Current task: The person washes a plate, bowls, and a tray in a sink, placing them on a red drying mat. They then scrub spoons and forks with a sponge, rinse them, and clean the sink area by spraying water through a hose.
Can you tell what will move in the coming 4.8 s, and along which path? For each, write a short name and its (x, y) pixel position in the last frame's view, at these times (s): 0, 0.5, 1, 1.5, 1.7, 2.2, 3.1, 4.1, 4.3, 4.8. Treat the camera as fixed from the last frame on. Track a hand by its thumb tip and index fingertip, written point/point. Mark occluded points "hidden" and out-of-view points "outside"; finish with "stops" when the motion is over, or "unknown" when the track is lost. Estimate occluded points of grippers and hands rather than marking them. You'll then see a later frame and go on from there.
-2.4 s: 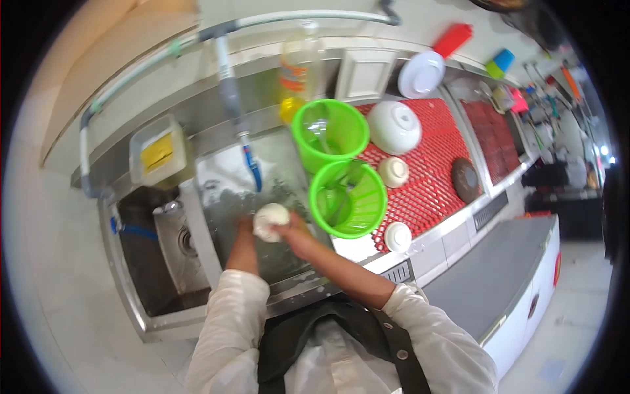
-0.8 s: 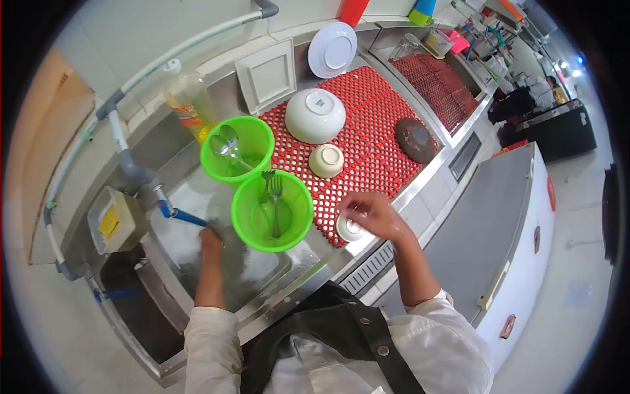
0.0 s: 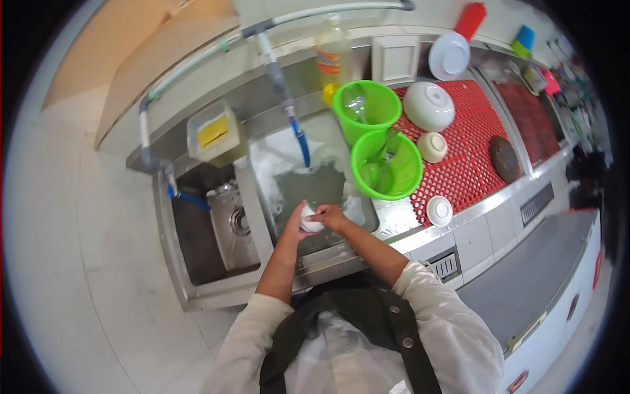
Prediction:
small white bowl: (311, 219) (313, 215) (310, 230) (282, 221) (294, 208) (445, 126) (443, 142) (431, 141) stops
small white bowl: hidden (325, 196) (325, 204) (306, 193) (348, 173) (432, 145) hidden hidden hidden hidden
left hand: (302, 200)/(312, 206) (309, 198)/(303, 200) (317, 233)/(306, 223) (261, 214)/(279, 209) (276, 212)/(287, 201) (431, 106)/(431, 107) (444, 136)/(424, 127) (261, 270)/(243, 259) (262, 270)/(249, 259) (263, 271)/(252, 260)
right hand: (308, 217)/(316, 219) (336, 184)/(329, 186) (328, 191)/(329, 195) (311, 183)/(300, 181) (366, 153)/(349, 152) (436, 138)/(439, 145) (459, 133)/(459, 131) (289, 174)/(294, 166) (320, 155)/(323, 149) (327, 203)/(329, 201)

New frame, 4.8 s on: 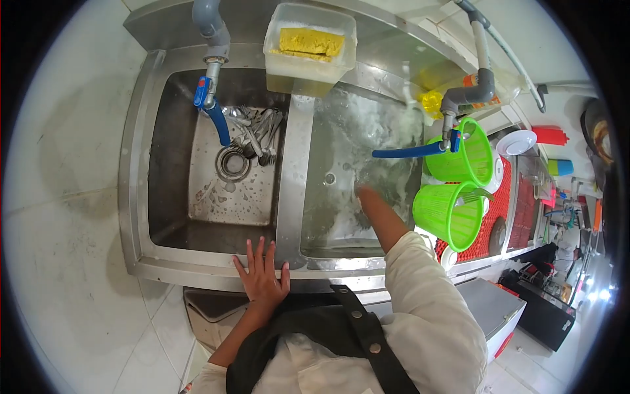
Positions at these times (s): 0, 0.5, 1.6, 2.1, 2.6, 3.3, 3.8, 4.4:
small white saucer: hidden (343, 188) (448, 255) stops
round white plate: hidden hidden hidden hidden hidden (355, 185) (508, 203) (522, 146)
left hand: (285, 266)/(271, 246) (288, 272)/(274, 252) (296, 277)/(284, 253) (294, 278)/(287, 258) (292, 270)/(280, 249) (290, 276)/(282, 257) (293, 283)/(285, 266) (316, 276)/(305, 257)
right hand: (347, 192)/(348, 189) (362, 202)/(358, 191) (446, 269)/(457, 263) (356, 225)/(361, 213) (351, 156)/(352, 149) (379, 198)/(373, 187) (534, 219)/(544, 190) (529, 159)/(527, 159)

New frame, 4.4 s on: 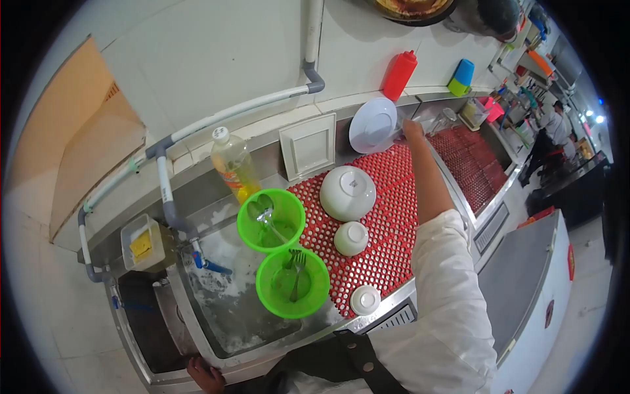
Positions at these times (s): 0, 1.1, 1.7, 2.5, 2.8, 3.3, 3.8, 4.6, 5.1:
square white tray: hidden hidden hidden hidden (257, 278) (226, 331) (307, 147) stops
left hand: (214, 368)/(200, 359) (207, 370)/(192, 360) (203, 368)/(191, 358) (203, 369)/(192, 359) (204, 372)/(192, 363) (203, 376)/(192, 368) (206, 376)/(195, 368) (207, 371)/(196, 363) (202, 369)/(192, 361)
right hand: (396, 125)/(399, 125) (234, 321)/(229, 314) (260, 283)/(261, 277) (259, 268)/(265, 264) (246, 286)/(251, 278) (205, 329)/(212, 318) (308, 115)/(320, 118) (264, 193)/(266, 190) (244, 305)/(243, 297)

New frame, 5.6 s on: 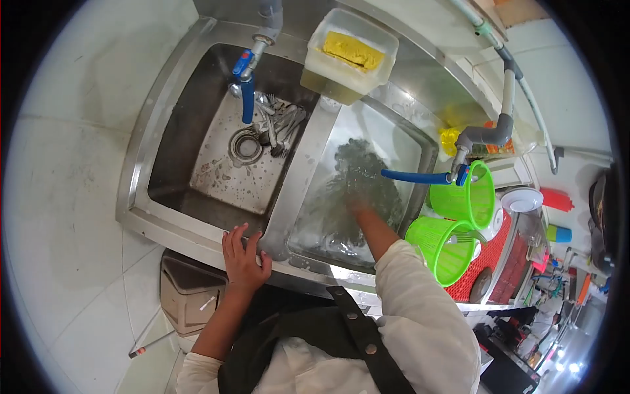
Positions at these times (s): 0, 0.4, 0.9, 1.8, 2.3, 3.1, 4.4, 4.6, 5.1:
large white bowl: hidden hidden (371, 221) (540, 266) (508, 229) (499, 226) (495, 220) stops
left hand: (261, 253)/(258, 234) (262, 258)/(258, 238) (261, 268)/(260, 250) (546, 220)/(532, 220) (512, 202)/(496, 195) (505, 202)/(488, 195) (260, 234)/(242, 211) (259, 234)/(243, 212) unknown
right hand: (346, 203)/(349, 197) (349, 210)/(350, 205) (396, 227)/(397, 201) (547, 274)/(542, 255) (517, 230)/(512, 228) (511, 228)/(503, 222) (381, 158)/(374, 153) (344, 133)/(333, 122) (375, 162)/(378, 159)

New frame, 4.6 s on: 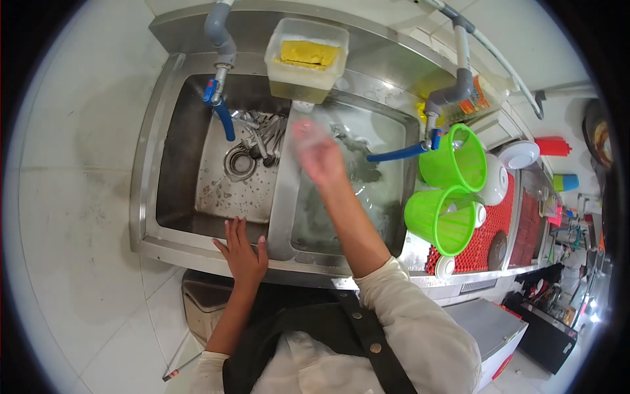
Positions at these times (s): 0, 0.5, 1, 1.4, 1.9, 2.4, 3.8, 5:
metal spoon: hidden hidden hidden hidden (359, 194) (508, 184) hidden hidden
right hand: (317, 129)/(305, 122) (361, 151)/(364, 147) (333, 196)/(336, 193) (334, 220)/(334, 217) (371, 182)/(379, 184) (530, 188)/(528, 190) (335, 209)/(333, 196) (294, 125)/(281, 127)

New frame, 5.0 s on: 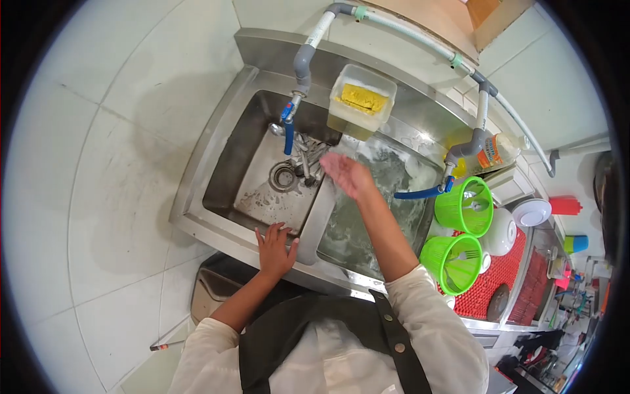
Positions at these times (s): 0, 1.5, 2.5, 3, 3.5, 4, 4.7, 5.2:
bunch of spoons and forks: (309, 158) (308, 152) (300, 155) (257, 142) (255, 165) (247, 162) (237, 135) (244, 177)
yellow sponge: (362, 98) (362, 98) (362, 98) (362, 98) (362, 98) (367, 100) (259, 182) (272, 165)
left hand: (296, 241)/(289, 230) (271, 187)/(270, 181) (251, 175)/(255, 169) (254, 158)/(253, 139) (259, 164)/(264, 165) (251, 156)/(259, 160) (241, 126)/(246, 125) (243, 163)/(251, 177)
right hand: (342, 154)/(331, 153) (303, 160)/(296, 154) (289, 168)/(289, 166) (242, 145)/(248, 146) (318, 117)/(317, 112) (358, 103)/(365, 95) (246, 183)/(253, 174) (265, 172)/(256, 156)

